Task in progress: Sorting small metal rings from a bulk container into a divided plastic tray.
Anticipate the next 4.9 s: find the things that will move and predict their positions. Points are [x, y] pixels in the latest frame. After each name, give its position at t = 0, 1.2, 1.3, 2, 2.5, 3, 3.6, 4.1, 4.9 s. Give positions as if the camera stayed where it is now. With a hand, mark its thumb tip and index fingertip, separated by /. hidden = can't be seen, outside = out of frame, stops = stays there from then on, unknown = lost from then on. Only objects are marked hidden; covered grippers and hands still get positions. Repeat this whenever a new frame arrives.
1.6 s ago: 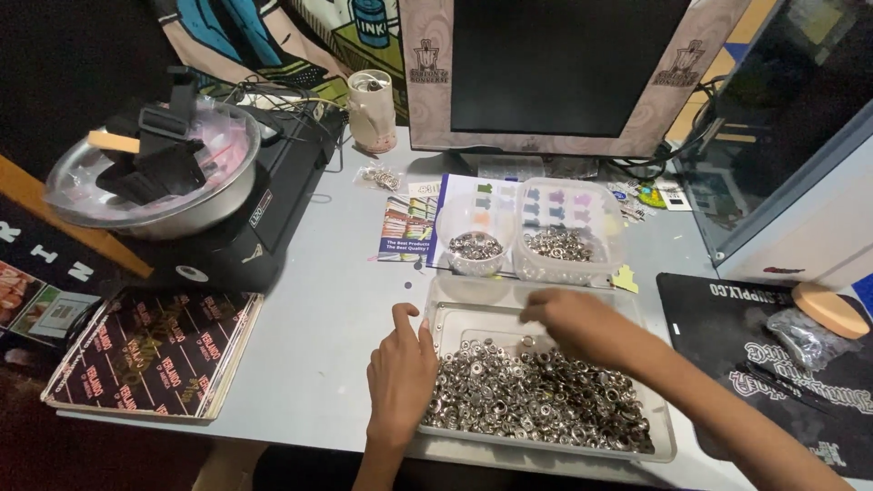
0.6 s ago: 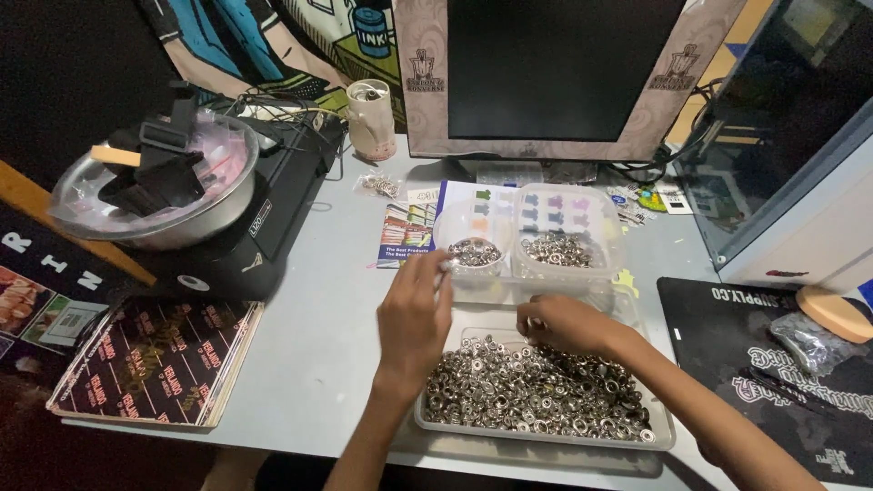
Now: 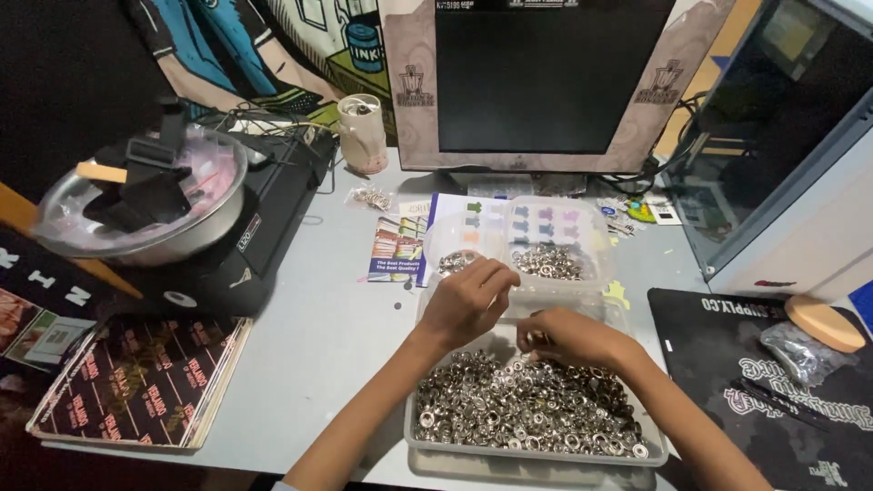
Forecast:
small silver metal ring: hidden [519, 306] [524, 305] [532, 295] [557, 278] hidden hidden hidden hidden
small silver metal ring: hidden hidden hidden hidden hidden hidden [523, 330] [532, 292] [543, 280]
left hand: [504, 285]/[509, 288] [517, 300]/[517, 297] [520, 304]/[522, 295] [516, 297]/[519, 288] [515, 309]/[521, 299] [513, 311]/[517, 303] [503, 287]/[509, 277] [487, 277]/[490, 255] [493, 279]/[495, 255]
right hand: [534, 359]/[530, 354] [530, 326]/[520, 318] [531, 319]/[522, 310] [542, 297]/[531, 297] [562, 279]/[547, 268] [531, 349]/[545, 349] [526, 333]/[516, 323] [534, 300]/[533, 295] [554, 284]/[544, 280]

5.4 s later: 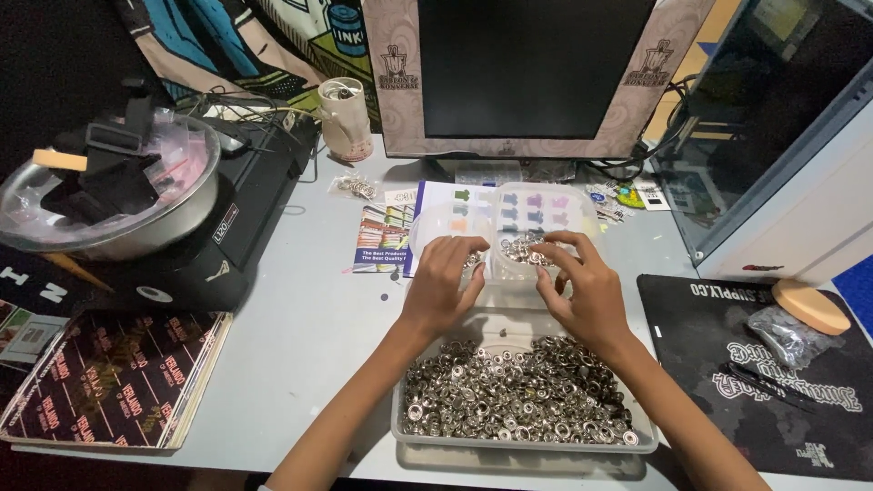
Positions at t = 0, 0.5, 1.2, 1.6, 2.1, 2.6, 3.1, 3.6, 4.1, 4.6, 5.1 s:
small silver metal ring: hidden hidden hidden [500, 326] [512, 298] [508, 295] hidden hidden hidden hidden hidden
small silver metal ring: hidden hidden hidden hidden hidden hidden hidden hidden [504, 317] [510, 299] hidden
left hand: [481, 268]/[488, 248] [481, 269]/[487, 254] [486, 275]/[497, 266] [491, 285]/[499, 285] [508, 298]/[512, 289] [504, 291]/[497, 293] [450, 255]/[456, 251] [490, 282]/[495, 286] [504, 302]/[502, 294] [506, 305]/[505, 295] [495, 286]/[500, 282]
right hand: [544, 269]/[533, 252] [487, 406]/[469, 381] [543, 342]/[533, 342] [500, 331]/[493, 326] [518, 305]/[507, 297] [514, 302]/[509, 286] [524, 336]/[509, 335] [525, 340]/[510, 344] [513, 329]/[499, 322] [518, 303]/[512, 296] [519, 314]/[513, 309]

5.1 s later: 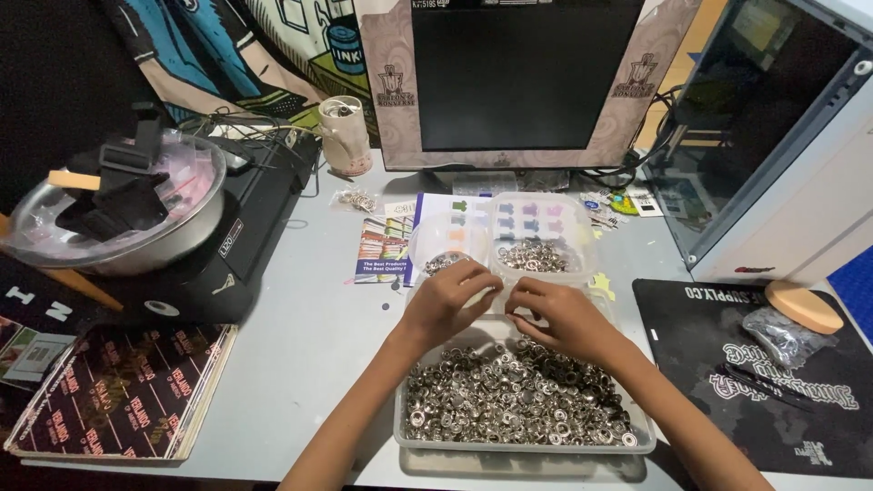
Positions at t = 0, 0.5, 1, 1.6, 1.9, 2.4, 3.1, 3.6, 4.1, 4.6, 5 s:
small silver metal ring: hidden hidden hidden hidden hidden hidden [508, 350] [511, 331] [515, 313] [508, 304] hidden
left hand: [492, 292]/[496, 288] [453, 262]/[459, 255] [452, 264]/[453, 256] [452, 267]/[453, 254] [455, 270]/[457, 259] [477, 276]/[480, 273] [491, 296]/[495, 293] [491, 297]/[496, 294] [506, 314]/[507, 304] [500, 306]/[500, 302] [457, 258]/[454, 249]
right hand: [515, 319]/[510, 314] [515, 332]/[506, 329] [506, 339]/[495, 330] [487, 432]/[465, 427] [567, 387]/[563, 398] [528, 337]/[511, 323] [512, 347]/[506, 347] [515, 368]/[503, 357] [517, 323]/[517, 311] [519, 315]/[521, 296] [511, 358]/[509, 342]

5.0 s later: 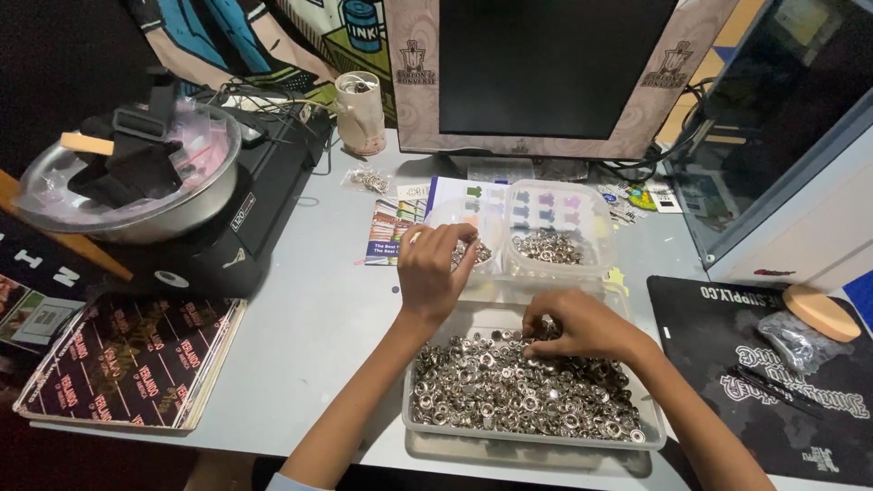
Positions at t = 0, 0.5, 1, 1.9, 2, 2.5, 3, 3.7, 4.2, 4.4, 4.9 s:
small silver metal ring: hidden [523, 335] [528, 311] hidden hidden hidden hidden hidden hidden hidden hidden
small silver metal ring: hidden hidden hidden hidden hidden [529, 351] [523, 313] [526, 302] [560, 263] hidden hidden
left hand: [475, 244]/[473, 235] [491, 253]/[489, 245] [522, 311]/[517, 304] [483, 250]/[481, 249] [474, 247]/[474, 242] [501, 262]/[498, 254] [525, 319]/[520, 310] [517, 301]/[517, 294] [520, 292]/[518, 286] stops
right hand: [525, 349]/[523, 332] [524, 337]/[521, 333] [532, 318]/[529, 312] [524, 345]/[521, 336] [526, 351]/[524, 339] [528, 358]/[522, 347] [527, 312]/[530, 310] [531, 303]/[526, 292] [563, 265]/[552, 259] [571, 257]/[572, 248] [537, 354]/[545, 355]

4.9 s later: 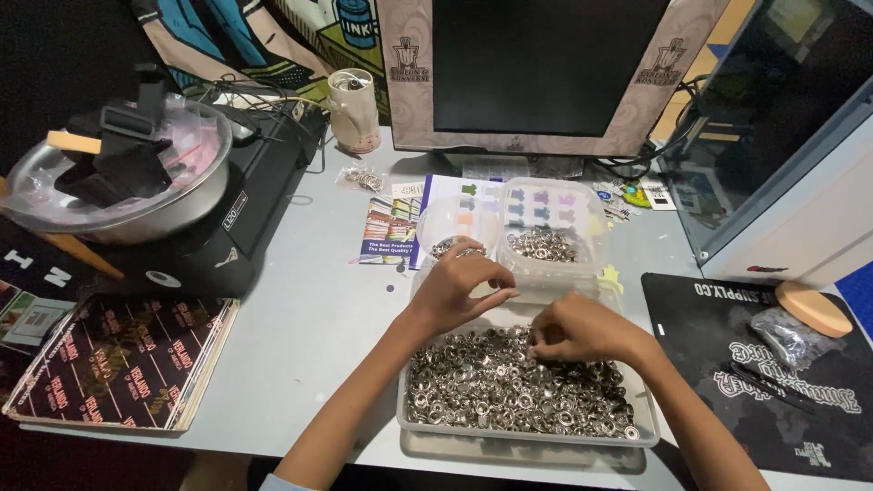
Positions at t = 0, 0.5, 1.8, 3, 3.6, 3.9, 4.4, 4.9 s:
small silver metal ring: [531, 349] [518, 322] [525, 303] hidden hidden hidden hidden hidden
left hand: [514, 292]/[513, 286] [517, 297]/[517, 289] [521, 306]/[523, 298] [515, 289]/[516, 283] [507, 282]/[506, 283] [509, 279]/[510, 274] [510, 274]/[509, 262] [508, 278]/[511, 270]
right hand: [532, 352]/[540, 353] [518, 329]/[517, 324] [525, 310]/[520, 297] [539, 290]/[533, 279] [561, 389]/[534, 393] [516, 334]/[507, 332] [518, 272]/[517, 263] [522, 276]/[515, 265]

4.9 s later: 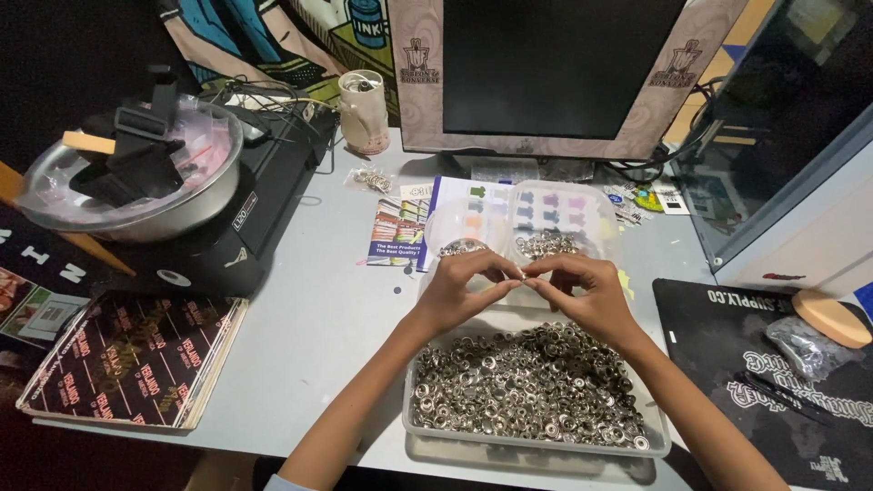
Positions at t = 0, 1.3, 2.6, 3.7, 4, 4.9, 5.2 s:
small silver metal ring: hidden [518, 376] [541, 267] hidden hidden hidden hidden
small silver metal ring: hidden hidden hidden hidden hidden [514, 325] [517, 300]
right hand: [531, 281]/[524, 270] [517, 381]/[518, 375] [549, 269]/[533, 267] [561, 412]/[547, 417] [536, 353]/[518, 352] [510, 334]/[498, 325] [521, 316]/[514, 301]

